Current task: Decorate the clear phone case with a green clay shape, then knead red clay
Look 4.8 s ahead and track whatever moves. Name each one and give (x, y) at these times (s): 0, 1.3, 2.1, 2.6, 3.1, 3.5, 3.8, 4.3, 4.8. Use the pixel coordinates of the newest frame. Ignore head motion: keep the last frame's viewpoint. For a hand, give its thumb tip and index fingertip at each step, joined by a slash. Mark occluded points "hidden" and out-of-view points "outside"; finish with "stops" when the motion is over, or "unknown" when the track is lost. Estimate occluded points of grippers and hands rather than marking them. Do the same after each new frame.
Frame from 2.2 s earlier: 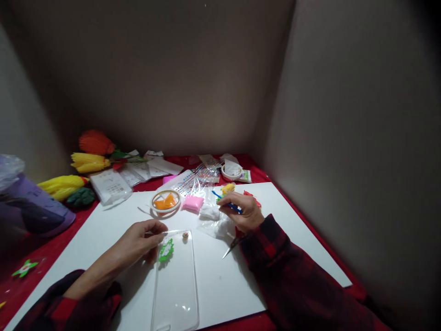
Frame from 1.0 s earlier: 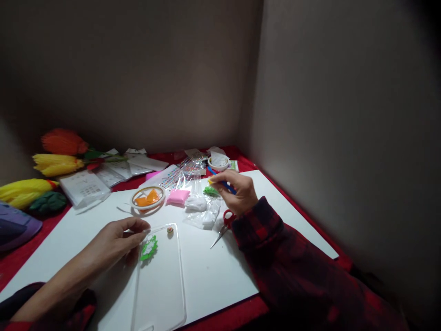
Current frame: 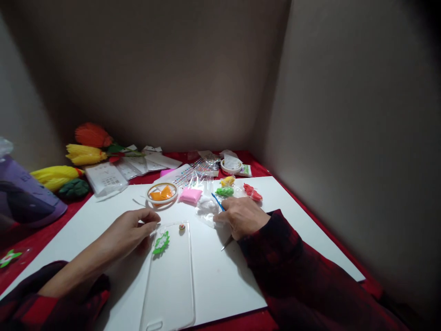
blue sculpting tool: hidden (207, 190) (203, 192) (202, 193) (201, 193) (201, 194) (201, 193) (203, 190) (214, 182)
left hand: (164, 223)/(161, 228) (171, 200)/(166, 211) (193, 205)/(195, 211) (197, 203)/(195, 208) (195, 203)/(197, 209) (191, 203)/(196, 208) stops

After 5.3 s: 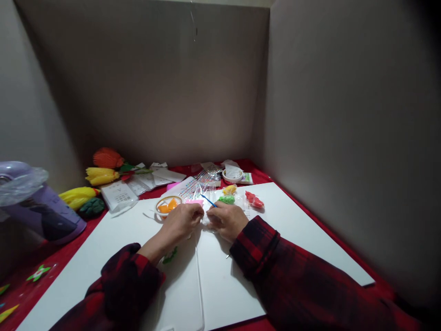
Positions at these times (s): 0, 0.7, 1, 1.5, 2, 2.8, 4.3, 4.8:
blue sculpting tool: (209, 201) (207, 203) (207, 202) (209, 201) (214, 195) (215, 198) (217, 207) (216, 207)
left hand: (197, 217)/(202, 220) (198, 217)/(202, 221) (197, 216)/(198, 225) (200, 211)/(201, 218) (199, 216)/(195, 223) (206, 217)/(203, 227) (201, 231)/(199, 237) (202, 232)/(199, 238)
right hand: (208, 224)/(211, 221) (211, 221)/(209, 222) (210, 221)/(210, 221) (211, 219)/(212, 220) (212, 210)/(210, 210) (207, 220)/(204, 224) (206, 231)/(204, 237) (208, 232)/(202, 237)

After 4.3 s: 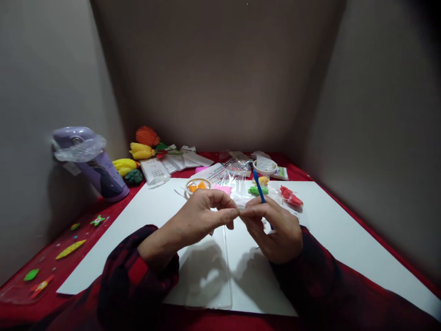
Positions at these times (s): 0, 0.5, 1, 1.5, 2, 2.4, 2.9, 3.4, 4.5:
blue sculpting tool: (260, 191) (258, 192) (254, 191) (265, 174) (256, 176) (247, 182) (239, 190) (240, 197) (245, 198)
left hand: (241, 213)/(237, 219) (242, 214)/(236, 220) (236, 214)/(233, 219) (234, 200)/(223, 201) (232, 194)/(226, 190) (232, 200)/(227, 194) (232, 201)/(227, 192) (234, 208)/(232, 196) (200, 208)/(201, 197)
right hand: (245, 214)/(243, 220) (246, 215)/(241, 219) (245, 214)/(242, 220) (258, 196)/(254, 200) (254, 199)/(252, 201) (247, 208)/(244, 211) (247, 218)/(242, 220) (241, 217)/(241, 221) (243, 220)/(240, 222)

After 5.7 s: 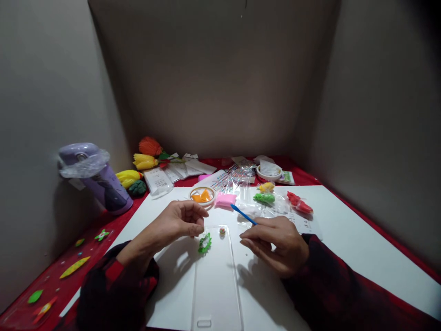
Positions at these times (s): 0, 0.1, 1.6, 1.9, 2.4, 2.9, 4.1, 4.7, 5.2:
blue sculpting tool: (245, 216) (244, 215) (245, 214) (244, 214) (244, 215) (244, 215) (244, 216) (244, 216) (254, 220)
left hand: (206, 230)/(208, 219) (206, 230)/(208, 219) (205, 219)/(204, 210) (199, 220)/(198, 212) (208, 217)/(206, 209) (208, 220)/(207, 211) (206, 217)/(203, 201) (203, 211)/(198, 210) (193, 228)/(196, 230)

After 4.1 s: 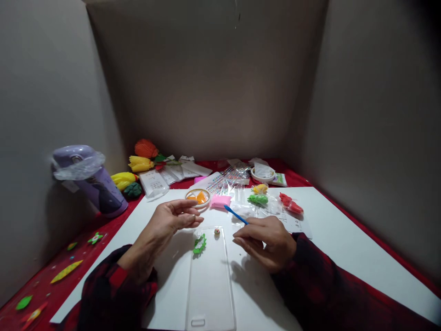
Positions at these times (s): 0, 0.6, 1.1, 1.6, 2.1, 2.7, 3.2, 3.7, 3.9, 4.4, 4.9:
blue sculpting tool: (237, 216) (237, 216) (247, 220) (215, 261) (215, 263) (200, 273) (192, 283) (189, 283) (189, 283) (191, 278) (212, 265)
clear phone case with green clay decoration: (209, 276) (209, 276) (209, 276) (209, 276) (207, 277) (201, 258) (201, 253) (199, 252) (199, 252) (200, 250) (200, 262)
left hand: (201, 218)/(198, 203) (198, 212)/(193, 212) (188, 229)/(191, 231) (192, 229)/(192, 232) (198, 232)/(199, 225) (195, 223)/(197, 218) stops
right hand: (239, 238)/(234, 242) (240, 240)/(236, 242) (242, 238)/(235, 235) (229, 291)/(229, 298) (222, 293)/(223, 294) (192, 274)/(186, 277) (185, 286)/(173, 288) (185, 287)/(174, 290) (185, 287)/(175, 290) (185, 280)/(176, 285) (206, 268)/(196, 267)

